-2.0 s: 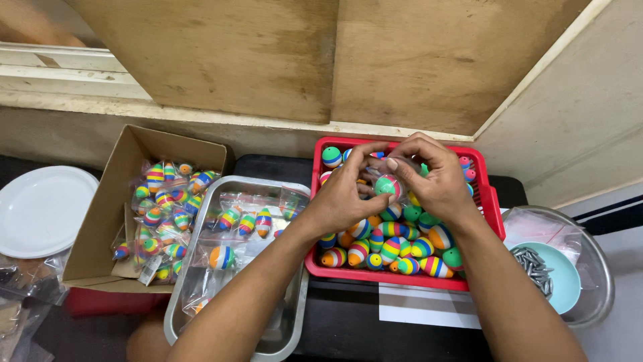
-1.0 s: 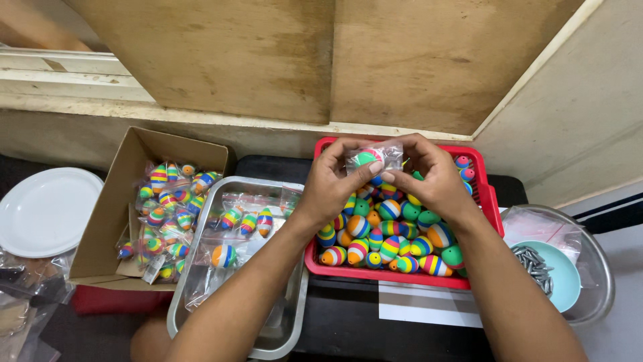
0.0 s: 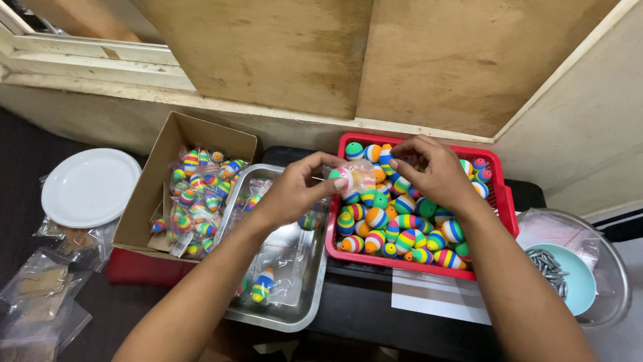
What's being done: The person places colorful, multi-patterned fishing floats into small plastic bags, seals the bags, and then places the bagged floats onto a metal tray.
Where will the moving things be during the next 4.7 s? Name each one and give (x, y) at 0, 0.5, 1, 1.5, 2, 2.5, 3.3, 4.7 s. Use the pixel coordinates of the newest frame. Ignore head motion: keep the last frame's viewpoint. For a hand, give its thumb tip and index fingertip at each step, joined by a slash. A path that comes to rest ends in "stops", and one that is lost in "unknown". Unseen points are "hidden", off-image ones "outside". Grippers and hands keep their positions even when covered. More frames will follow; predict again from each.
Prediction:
bagged green-tipped float with red and white stripes: (344, 180) (276, 238) (281, 238) stops
red plastic basket of floats: (417, 206) (417, 206) (417, 206) (422, 206) (420, 220) (417, 232) stops
left hand: (345, 184)/(348, 163) (281, 245)/(284, 227) (314, 248)/(322, 219) (324, 330)/(318, 304) (309, 314)/(313, 296) (350, 314)/(331, 290) (420, 277)/(417, 253) (396, 231)/(405, 214)
right hand: (393, 163)/(394, 151) (399, 166)/(398, 151) (434, 213)/(433, 200) (407, 276)/(406, 257) (400, 284)/(398, 273) (398, 300)/(393, 288) (439, 291)/(442, 275) (483, 225)/(475, 217)

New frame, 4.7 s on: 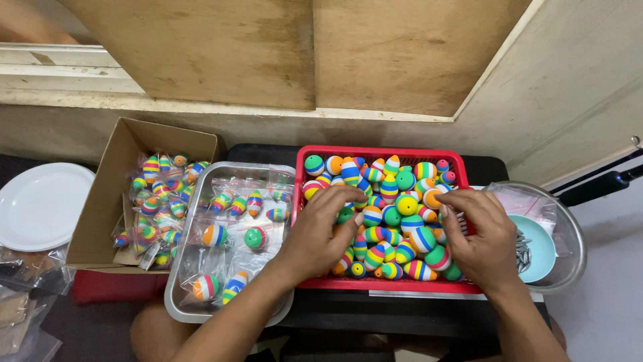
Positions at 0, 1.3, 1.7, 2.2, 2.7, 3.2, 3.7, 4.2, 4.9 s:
striped float with green and orange ends: hidden hidden hidden hidden hidden hidden hidden (315, 164) (327, 157)
left hand: (360, 219)/(367, 200) (346, 207)/(358, 179) (316, 206)/(326, 188) (339, 205)/(348, 180) (357, 247)/(365, 196) (348, 220)/(362, 190) (359, 228)/(372, 193) (320, 177)/(327, 148) (329, 169)/(315, 155)
right hand: (444, 204)/(436, 197) (403, 197)/(408, 168) (393, 208)/(393, 184) (424, 194)/(419, 162) (385, 231)/(387, 180) (401, 226)/(392, 182) (398, 229)/(388, 185) (407, 217)/(393, 192) (412, 206)/(402, 178)

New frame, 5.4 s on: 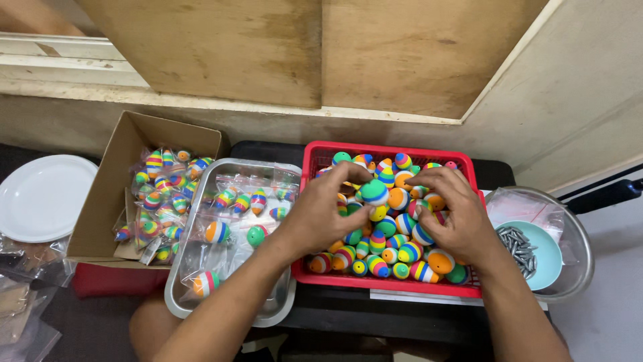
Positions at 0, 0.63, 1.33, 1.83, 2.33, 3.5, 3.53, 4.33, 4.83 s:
striped float with green and orange ends: (375, 192) (380, 210) (376, 198) (380, 199) (379, 203) (367, 180) (367, 181) (361, 180) (377, 200)
small clear zip bag: hidden hidden hidden hidden hidden (405, 199) (407, 201) (392, 159) (388, 185)
left hand: (371, 211)/(369, 174) (381, 227)/(388, 196) (382, 214)/(377, 190) (390, 211)/(384, 188) (389, 215)/(383, 191) (370, 191)/(369, 166) (371, 193)/(370, 169) (372, 196)/(361, 165) (384, 213)/(379, 183)
right hand: (416, 206)/(407, 182) (423, 185)/(421, 176) unknown

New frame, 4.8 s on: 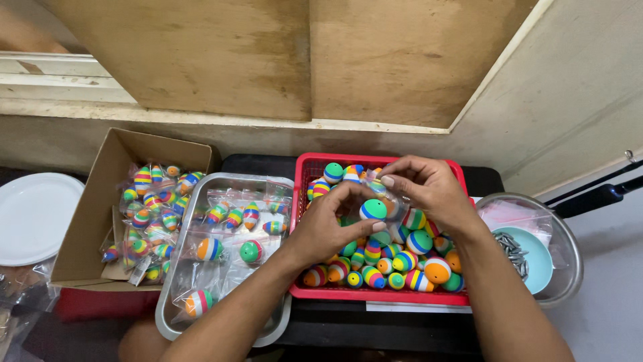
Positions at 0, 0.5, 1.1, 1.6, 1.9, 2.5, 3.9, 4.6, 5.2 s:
striped float with green and orange ends: (373, 211) (368, 208) (340, 207) (326, 199) hidden hidden hidden hidden hidden
small clear zip bag: (384, 196) (377, 194) (366, 190) (374, 172) (369, 189) (368, 187) (366, 182) (358, 168) (377, 177)
left hand: (381, 225)/(375, 194) (382, 224)/(372, 199) (353, 193)/(349, 166) (347, 185)/(338, 152) (366, 164)/(363, 187) (367, 178)/(363, 191) (366, 198)/(361, 206) (370, 191)/(368, 197) (343, 166)/(352, 160)
right hand: (383, 179)/(380, 171) (379, 178)/(372, 167) (386, 177)/(384, 174) (393, 163)/(394, 161) (372, 178)/(372, 176) (365, 192)/(366, 187) (373, 186)/(371, 173) (373, 188)/(350, 166) (381, 190)/(370, 172)

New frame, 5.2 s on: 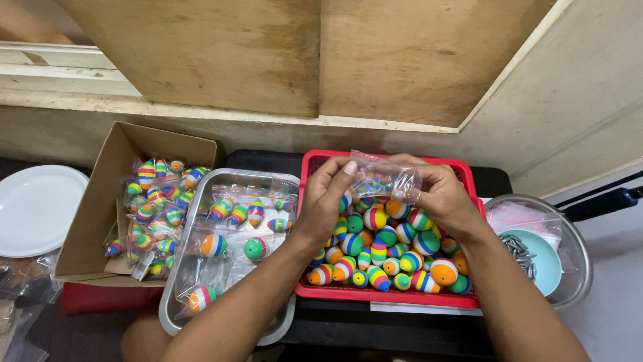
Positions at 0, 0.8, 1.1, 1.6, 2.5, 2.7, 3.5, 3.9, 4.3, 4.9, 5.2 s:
striped float with green and orange ends: hidden hidden hidden hidden hidden hidden (339, 196) (338, 195) (347, 193) (356, 193) (360, 199)
small clear zip bag: (384, 178) (387, 172) (387, 175) (386, 172) (378, 181) (378, 173) (361, 169) (362, 174) (362, 157) (368, 152) (361, 153)
left hand: (350, 166)/(358, 160) (356, 170)/(364, 174) (362, 172)/(364, 177) (360, 170)/(362, 165) (360, 167)/(365, 170) (355, 166)/(347, 151) (358, 187)/(347, 196) (355, 190)/(343, 198) (349, 166)/(352, 171) (349, 160)/(352, 161) (353, 168)/(344, 170)
right hand: (388, 191)/(377, 172) (396, 180)/(391, 189) (396, 182)/(388, 186) (399, 181)/(385, 162) (385, 187)/(380, 202) (390, 182)/(386, 193) (372, 188)/(371, 168) (373, 187)/(370, 169) (363, 194)/(368, 178) (353, 205)/(359, 176) (359, 210)/(360, 180)

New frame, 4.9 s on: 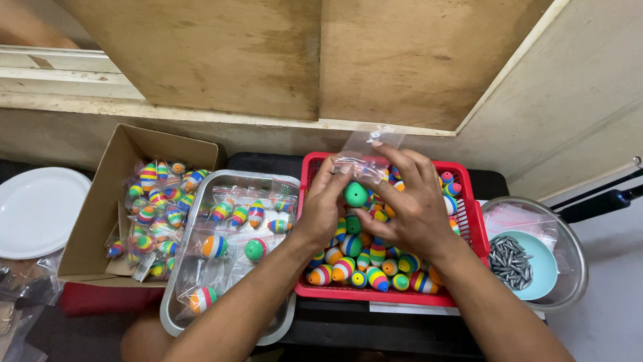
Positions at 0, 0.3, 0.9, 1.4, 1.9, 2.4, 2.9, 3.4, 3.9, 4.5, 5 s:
striped float with green and orange ends: (356, 194) (360, 199) (372, 174) (379, 171) (377, 169) (377, 173) (375, 182) (370, 204) (377, 193) stops
small clear zip bag: (367, 154) (361, 155) (360, 176) (373, 182) (380, 190) (378, 202) (378, 204) (376, 197) (382, 179) stops
left hand: (348, 162)/(352, 162) (352, 170)/(343, 172) (358, 179)/(345, 169) (366, 184)/(361, 158) (374, 180)/(366, 163) (370, 178)/(365, 164) (371, 178)/(365, 166) (361, 176)/(358, 164) (389, 200)/(377, 182) (388, 205)/(379, 186) (385, 203)/(380, 186)
right hand: (352, 205)/(358, 177) (358, 210)/(359, 181) (372, 185)/(374, 155) (381, 184)/(382, 153) (374, 189)/(381, 151) (379, 184)/(386, 161) (377, 183)/(378, 168) (376, 189)/(380, 165) (390, 170)/(388, 171) (395, 172)/(394, 155) (399, 168)/(394, 157)

